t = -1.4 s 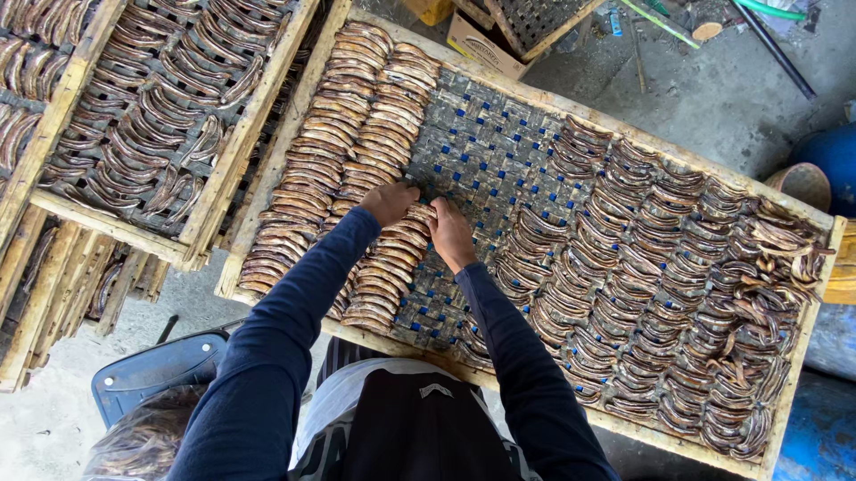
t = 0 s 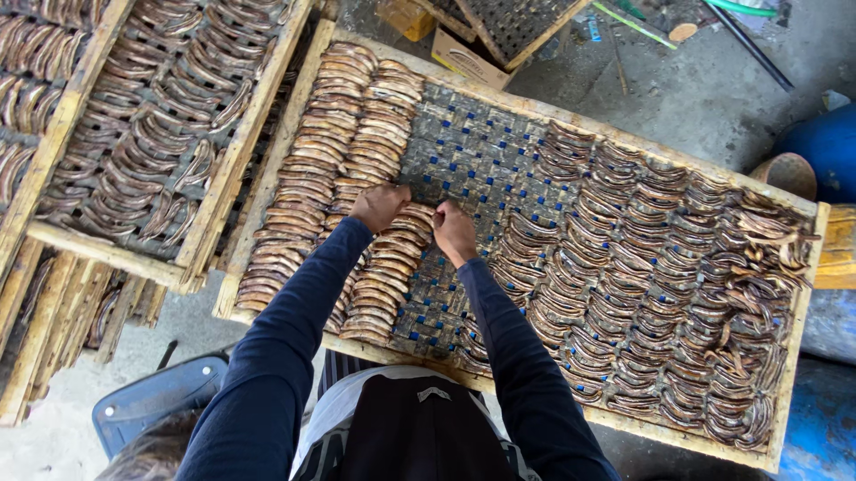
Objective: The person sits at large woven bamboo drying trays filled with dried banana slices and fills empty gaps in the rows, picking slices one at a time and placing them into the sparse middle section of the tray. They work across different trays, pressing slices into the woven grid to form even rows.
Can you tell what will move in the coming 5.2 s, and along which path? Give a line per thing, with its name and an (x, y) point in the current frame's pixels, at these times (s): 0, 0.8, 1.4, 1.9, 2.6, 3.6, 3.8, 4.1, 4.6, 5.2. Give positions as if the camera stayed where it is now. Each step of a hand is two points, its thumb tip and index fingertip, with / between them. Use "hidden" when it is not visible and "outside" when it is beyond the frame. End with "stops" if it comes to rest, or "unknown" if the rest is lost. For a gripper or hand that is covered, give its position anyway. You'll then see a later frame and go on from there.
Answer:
bunch of dried banana slices: (563, 163) (563, 163) (561, 157) (559, 155) (564, 143) (420, 195) stops
left hand: (408, 204)/(407, 197) (504, 213)/(507, 197) (532, 184)/(535, 167) (537, 176)/(541, 161) (547, 150)/(556, 135) (404, 203)/(409, 184) (408, 195)/(408, 181) (404, 198)/(403, 183) (403, 192)/(404, 178) (400, 191)/(399, 184)
right hand: (432, 207)/(438, 208) (540, 211)/(562, 185) (537, 184)/(543, 174) (543, 180)/(543, 166) (551, 159)/(551, 145) (422, 204)/(430, 190) (424, 203)/(433, 188) (423, 202)/(433, 190) (429, 197)/(436, 186) (428, 196)/(425, 187)

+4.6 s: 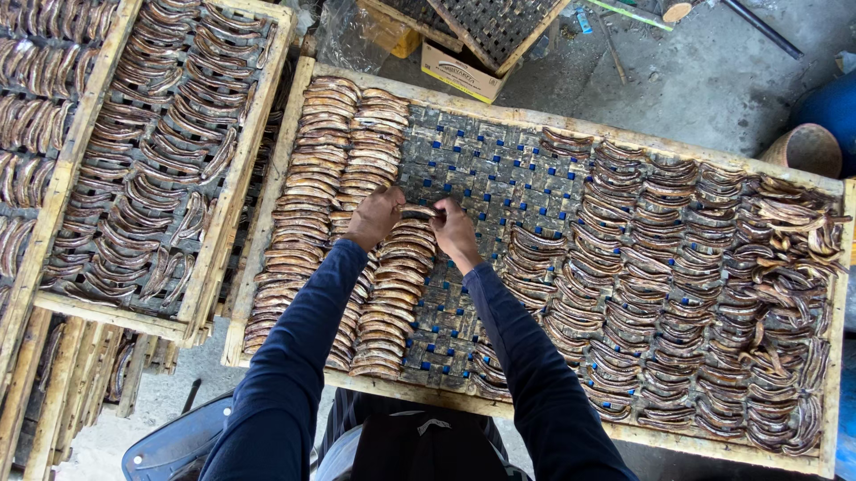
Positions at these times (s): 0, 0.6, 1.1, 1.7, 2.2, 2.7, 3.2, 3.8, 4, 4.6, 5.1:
bunch of dried banana slices: (566, 143) (566, 143) (566, 143) (566, 143) (566, 143) (566, 143) (566, 143) (560, 148) (563, 145) (564, 137) (497, 146)
left hand: (402, 214)/(402, 199) (399, 213)/(397, 207) (392, 221)/(397, 203) (389, 218)/(385, 215) (391, 219)/(389, 215) (395, 226)/(394, 221) (498, 191)/(501, 178) (546, 154)/(550, 145) (551, 147)/(552, 137) (552, 141)/(554, 131) (480, 165)/(477, 160)
right hand: (429, 215)/(436, 203) (428, 215)/(424, 207) (428, 217)/(428, 211) (433, 224)/(432, 220) (437, 233)/(438, 227) (440, 232)/(438, 225) (548, 182)/(564, 156) (564, 169)/(561, 152) (565, 160)/(563, 143) (571, 145)/(573, 133) (513, 146)/(516, 140)

